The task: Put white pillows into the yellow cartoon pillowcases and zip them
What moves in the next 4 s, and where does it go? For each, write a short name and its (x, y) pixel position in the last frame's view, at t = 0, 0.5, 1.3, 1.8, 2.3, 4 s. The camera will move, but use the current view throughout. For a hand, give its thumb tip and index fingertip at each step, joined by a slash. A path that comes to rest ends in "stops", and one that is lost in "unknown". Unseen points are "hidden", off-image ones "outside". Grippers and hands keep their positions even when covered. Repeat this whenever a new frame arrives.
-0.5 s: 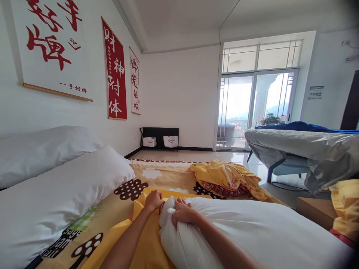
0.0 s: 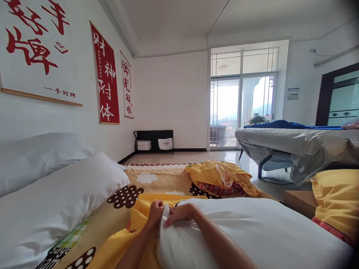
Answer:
white pillow: (252, 234) (243, 224) (251, 226) (253, 226) (255, 258) (274, 262)
yellow cartoon pillowcase: (135, 233) (138, 226) (143, 222) (146, 220) (127, 252) (132, 251)
right hand: (169, 224)/(168, 219) (174, 218)/(172, 217) (187, 217)/(183, 208) (193, 200)/(195, 205) outside (173, 248)/(172, 245)

